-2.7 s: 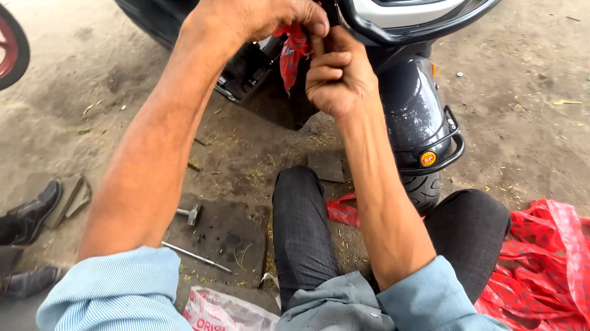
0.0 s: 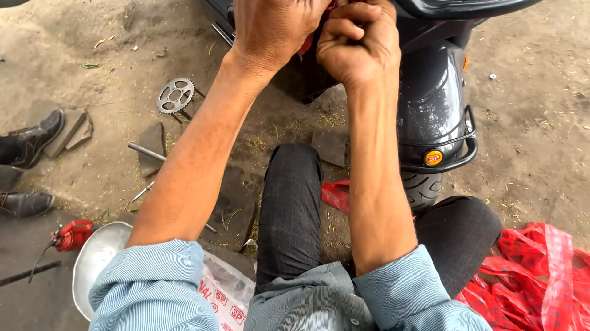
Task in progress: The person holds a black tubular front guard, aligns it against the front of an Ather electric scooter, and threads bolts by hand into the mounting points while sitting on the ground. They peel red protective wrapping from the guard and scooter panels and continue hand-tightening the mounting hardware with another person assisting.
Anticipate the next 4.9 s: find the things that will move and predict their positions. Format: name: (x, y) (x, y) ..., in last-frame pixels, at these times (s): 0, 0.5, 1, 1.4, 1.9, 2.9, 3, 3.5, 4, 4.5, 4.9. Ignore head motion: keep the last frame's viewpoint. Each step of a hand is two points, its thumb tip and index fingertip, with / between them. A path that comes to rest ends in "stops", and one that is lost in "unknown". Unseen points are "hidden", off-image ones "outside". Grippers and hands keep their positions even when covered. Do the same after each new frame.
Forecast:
silver hex bolt: hidden hidden hidden outside outside outside outside outside (389, 4) outside (397, 5)
silver hex bolt: hidden hidden hidden outside outside (322, 10) (324, 15) (314, 35) (330, 43) (342, 34) (337, 33)
right hand: outside outside outside outside outside (437, 7)/outside (420, 14)/(381, 4) (426, 21)/(377, 22) (454, 23)/(403, 9) (454, 28)/(408, 18) (453, 36)/(410, 19)

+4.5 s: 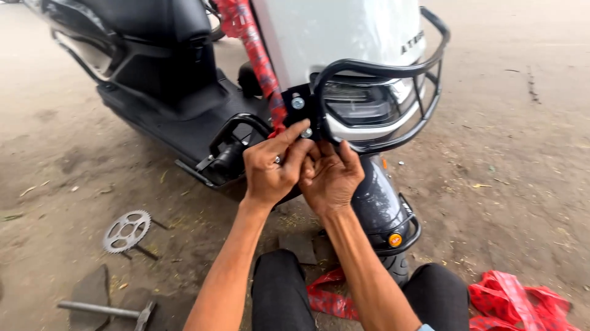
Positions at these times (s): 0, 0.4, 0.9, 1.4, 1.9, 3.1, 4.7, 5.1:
silver hex bolt: (306, 133) (307, 137) (298, 135) hidden hidden (312, 149) hidden hidden
silver hex bolt: (277, 160) (273, 158) (269, 163) (278, 167) hidden (282, 174) hidden hidden
left hand: (307, 138)/(305, 124) (310, 142)/(301, 125) (302, 142)/(295, 129) (309, 146)/(306, 133) (314, 152)/(312, 140) (309, 151)/(304, 139) unknown
right hand: (345, 143)/(316, 142) (347, 147)/(318, 142) (339, 149)/(307, 145) (349, 154)/(319, 149) (349, 160)/(320, 153) (357, 160)/(324, 153) unknown

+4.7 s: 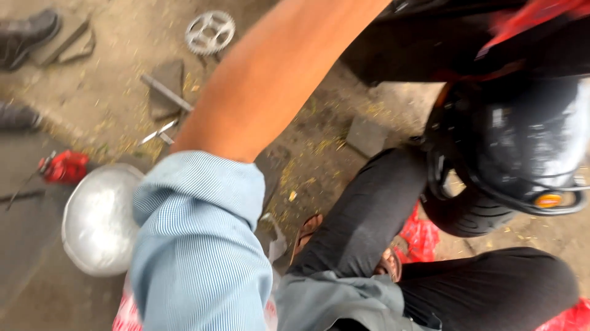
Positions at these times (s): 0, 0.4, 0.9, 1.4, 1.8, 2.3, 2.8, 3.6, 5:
silver hex bolt: hidden hidden hidden hidden hidden (323, 149) (340, 148) (350, 152) hidden
red plastic wrapping strip: (418, 237) (418, 237) (418, 237) (418, 237) (416, 229) (396, 257) (419, 280) outside outside

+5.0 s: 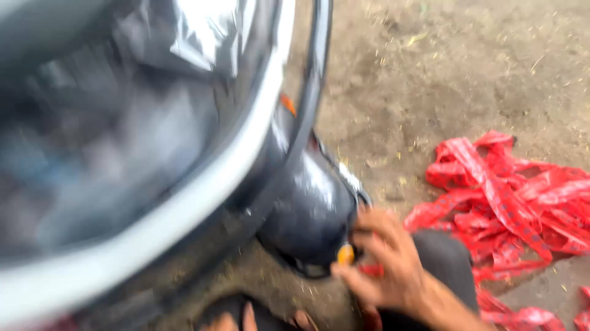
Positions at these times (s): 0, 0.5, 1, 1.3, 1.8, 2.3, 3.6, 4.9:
right hand: (336, 267)/(351, 242) outside/(396, 292) outside/(526, 265) unknown

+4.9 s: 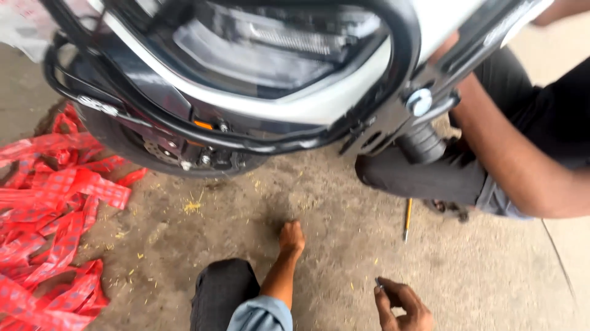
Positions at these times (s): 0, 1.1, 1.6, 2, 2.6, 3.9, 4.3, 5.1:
silver hex bolt: (378, 283) (358, 132) (350, 111) (349, 119) (365, 111) (387, 118) (385, 111) (389, 113)
left hand: (301, 230)/(298, 227) (335, 137)/(344, 121) (334, 111)/(338, 102) (339, 105)/(344, 103) (346, 106)/(352, 98) (360, 99)/(358, 116) (356, 93)/(359, 104) (359, 98)/(364, 107)
right hand: (381, 288)/(383, 282) (363, 147)/(367, 130) (346, 127)/(358, 111) (353, 121)/(356, 111) (365, 126)/(373, 112) (393, 118)/(484, 52) (392, 112)/(450, 40) (397, 121)/(465, 39)

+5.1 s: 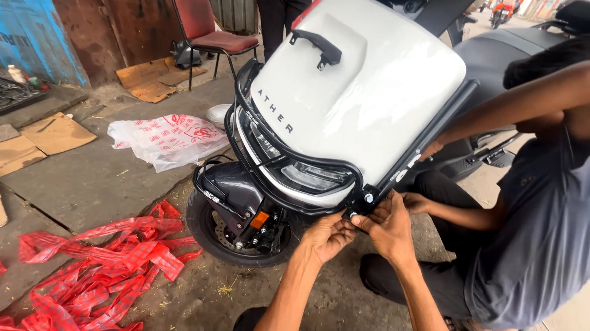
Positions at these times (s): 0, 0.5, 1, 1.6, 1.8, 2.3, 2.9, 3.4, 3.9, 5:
left hand: (344, 211)/(347, 215) (343, 209)/(345, 213) (347, 213)/(350, 213) (345, 212)/(346, 215) (342, 219)/(344, 222) (340, 218)/(341, 226) (338, 216)/(340, 226) (327, 218)/(330, 225) (319, 210)/(323, 220) (337, 211)/(335, 225)
right hand: (355, 217)/(378, 192) (354, 217)/(376, 189) (357, 216)/(379, 190) (354, 214)/(375, 189) (352, 220)/(371, 194) (351, 222)/(370, 197) (352, 223)/(376, 194) (343, 233)/(355, 225) (344, 225)/(350, 224) (349, 225)/(356, 229)

